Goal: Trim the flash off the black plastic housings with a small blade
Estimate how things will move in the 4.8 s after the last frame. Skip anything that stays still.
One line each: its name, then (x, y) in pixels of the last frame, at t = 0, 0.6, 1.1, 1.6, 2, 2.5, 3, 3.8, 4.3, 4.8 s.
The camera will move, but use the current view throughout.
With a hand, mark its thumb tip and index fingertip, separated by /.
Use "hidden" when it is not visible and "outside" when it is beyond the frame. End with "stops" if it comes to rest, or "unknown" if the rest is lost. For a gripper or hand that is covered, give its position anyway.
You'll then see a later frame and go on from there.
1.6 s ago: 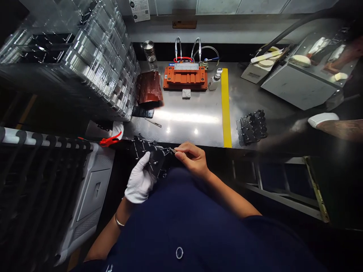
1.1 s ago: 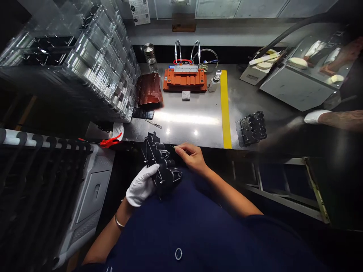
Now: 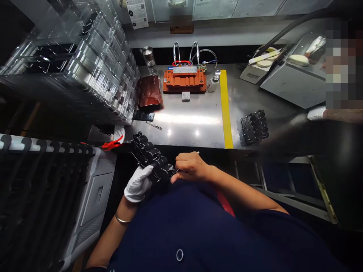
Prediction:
black ribbed plastic housing: (152, 158) (152, 158) (153, 158) (160, 148) (147, 154) (149, 152) (147, 155) (160, 162) (163, 166) (166, 169)
small pen-shaped trimming blade: (187, 162) (183, 160) (182, 161) (194, 143) (185, 150) (189, 156) (183, 157) (191, 142) (191, 144) (194, 150)
left hand: (153, 164)/(155, 150) (153, 161)/(160, 155) (147, 154)/(160, 152) (155, 159)/(158, 159) (150, 157)/(147, 145) (150, 157)/(146, 154) (151, 171)/(159, 153) (152, 159)/(155, 152) (157, 161)/(160, 156) (161, 164)/(163, 159)
right hand: (169, 184)/(181, 172) (168, 177)/(178, 166) (173, 167)/(180, 168) (178, 152)/(180, 140) (174, 149)/(171, 153) (172, 156)/(177, 159) (167, 189)/(180, 172) (172, 151)/(178, 151) (176, 157)/(184, 159) (182, 165)/(191, 167)

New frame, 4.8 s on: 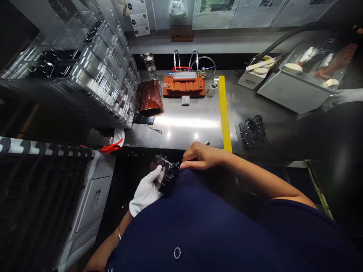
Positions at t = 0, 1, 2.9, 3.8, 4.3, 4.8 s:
black ribbed plastic housing: (166, 173) (156, 165) (132, 167) (143, 167) (140, 167) (154, 163)
small pen-shaped trimming blade: (194, 154) (177, 157) (178, 169) (187, 153) (192, 164) (196, 158)
left hand: (161, 168)/(164, 164) (148, 165)/(152, 153) (153, 168)/(144, 153) (158, 171)/(155, 166) (159, 167)/(158, 167) (164, 166)/(165, 163)
right hand: (182, 169)/(191, 171) (173, 157)/(168, 162) (169, 168)/(171, 175) (178, 154)/(175, 147) (172, 163)/(175, 168) (178, 172)/(185, 173)

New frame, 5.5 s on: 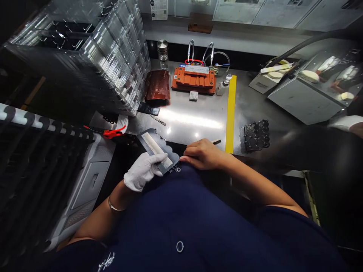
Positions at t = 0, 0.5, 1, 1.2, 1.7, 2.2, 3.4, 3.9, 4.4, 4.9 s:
black ribbed plastic housing: (159, 151) (157, 150) (158, 150) (154, 146) (163, 145) (166, 167) (169, 169) stops
small pen-shaped trimming blade: (201, 150) (199, 149) (201, 151) (194, 153) (183, 150) (183, 153) (188, 159) (187, 156) (187, 159) (189, 159)
left hand: (168, 154)/(170, 150) (168, 154)/(169, 153) (160, 151)/(165, 150) (155, 147)/(159, 144) (155, 147)/(155, 149) (162, 154)/(162, 159) (164, 157)/(163, 162) (167, 157)/(166, 161) (162, 157)/(162, 161) (165, 156)/(164, 161)
right hand: (180, 160)/(186, 162) (179, 161)/(188, 163) (182, 168)/(196, 170) (182, 168)/(180, 157) (165, 159)/(164, 140) (173, 156)/(170, 156) (174, 158)/(180, 168) (176, 159)/(177, 166) (180, 161)/(183, 170) (178, 163)/(188, 171)

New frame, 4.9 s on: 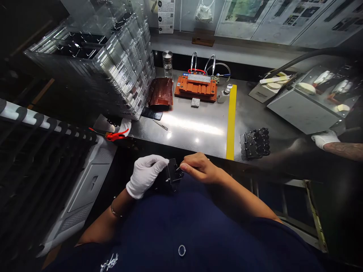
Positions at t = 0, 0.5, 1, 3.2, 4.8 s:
black ribbed plastic housing: (173, 172) (171, 173) (173, 174) (164, 163) (162, 151)
small pen-shaped trimming blade: (192, 163) (192, 166) (191, 170) (193, 155) (183, 163)
left hand: (169, 160)/(167, 165) (167, 160)/(166, 165) (169, 162)/(167, 167) (163, 142)/(162, 154) (152, 133)/(158, 142)
right hand: (181, 167)/(190, 175) (184, 167)/(188, 175) (185, 189)/(188, 181) (177, 152)/(177, 157) (168, 169)/(173, 161)

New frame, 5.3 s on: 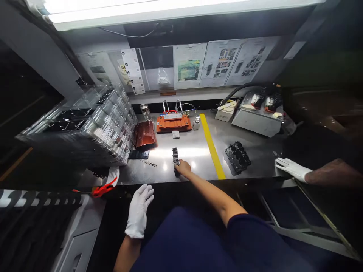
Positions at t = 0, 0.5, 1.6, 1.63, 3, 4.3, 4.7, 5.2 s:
black ribbed plastic housing: (238, 156) (241, 153) (160, 201) (160, 202) (156, 203) (150, 204) stops
small pen-shaped trimming blade: hidden hidden (180, 170) (179, 171) (177, 171) (177, 181) (178, 182) (179, 192)
left hand: (147, 188)/(146, 185) (162, 186)/(163, 183) (156, 196)/(152, 185) (155, 196)/(152, 185) (150, 200)/(147, 187) (144, 199)/(140, 187) stops
right hand: (174, 165)/(176, 162) (235, 159)/(237, 157) (163, 172)/(166, 174) (163, 172)/(166, 175) (160, 173)/(167, 175) (160, 186)/(166, 188) (161, 187)/(167, 189) (162, 190)/(167, 195)

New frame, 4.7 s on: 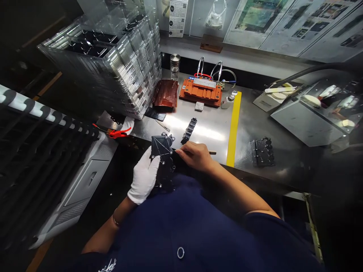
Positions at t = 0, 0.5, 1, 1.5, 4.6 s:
black ribbed plastic housing: (163, 161) (162, 161) (163, 159) (166, 164) (151, 148)
small pen-shaped trimming blade: (195, 152) (193, 161) (191, 165) (202, 152) (193, 152)
left hand: (159, 156)/(155, 144) (158, 156)/(154, 145) (159, 155)/(154, 143) (167, 157)/(172, 148) (164, 156)/(165, 148)
right hand: (177, 150)/(181, 154) (178, 153)/(180, 159) (175, 156)/(177, 162) (181, 159)/(187, 161) (174, 156)/(175, 142)

